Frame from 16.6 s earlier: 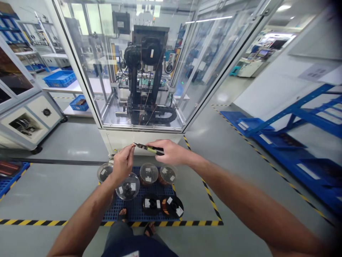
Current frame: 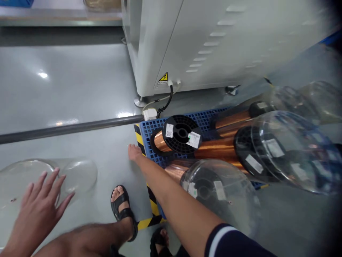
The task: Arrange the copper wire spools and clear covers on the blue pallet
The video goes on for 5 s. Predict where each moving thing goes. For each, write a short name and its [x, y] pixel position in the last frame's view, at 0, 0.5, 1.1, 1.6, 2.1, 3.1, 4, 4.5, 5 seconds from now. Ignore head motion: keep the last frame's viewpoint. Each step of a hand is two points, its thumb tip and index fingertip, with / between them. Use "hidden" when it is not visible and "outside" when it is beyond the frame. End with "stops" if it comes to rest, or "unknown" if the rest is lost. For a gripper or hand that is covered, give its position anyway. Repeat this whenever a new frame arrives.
copper wire spool with black flanges: [176, 136] [176, 136] [167, 130] [149, 133] [150, 132] [152, 126] stops
right hand: [128, 156]/[128, 150] [144, 218]/[140, 215] [151, 238]/[157, 234] [150, 231]/[155, 240] [210, 213]/[198, 202] [262, 218]/[224, 189] [266, 171]/[231, 166] [142, 178]/[132, 171] [227, 171]/[209, 168]

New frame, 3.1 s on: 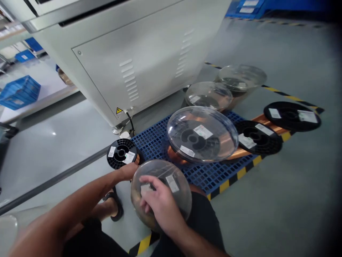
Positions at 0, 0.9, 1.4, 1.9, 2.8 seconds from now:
left hand: [139, 176]/[140, 176] [147, 147]/[149, 148] [115, 133]/[114, 136] [129, 172]/[131, 166] [113, 164]/[112, 166]
right hand: [142, 195]/[140, 184] [151, 164]/[150, 166] [100, 194]/[94, 191] [125, 173]/[119, 174] [145, 164]/[136, 174]

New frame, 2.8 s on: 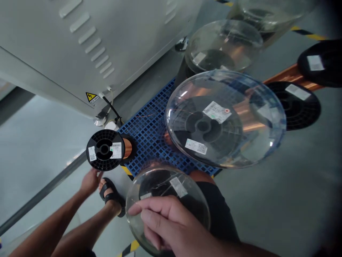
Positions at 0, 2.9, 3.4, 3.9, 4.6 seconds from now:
right hand: [137, 210]/[125, 218] [107, 132]/[110, 134] [113, 130]/[114, 132] [119, 133]/[119, 134] [115, 130]/[118, 130]

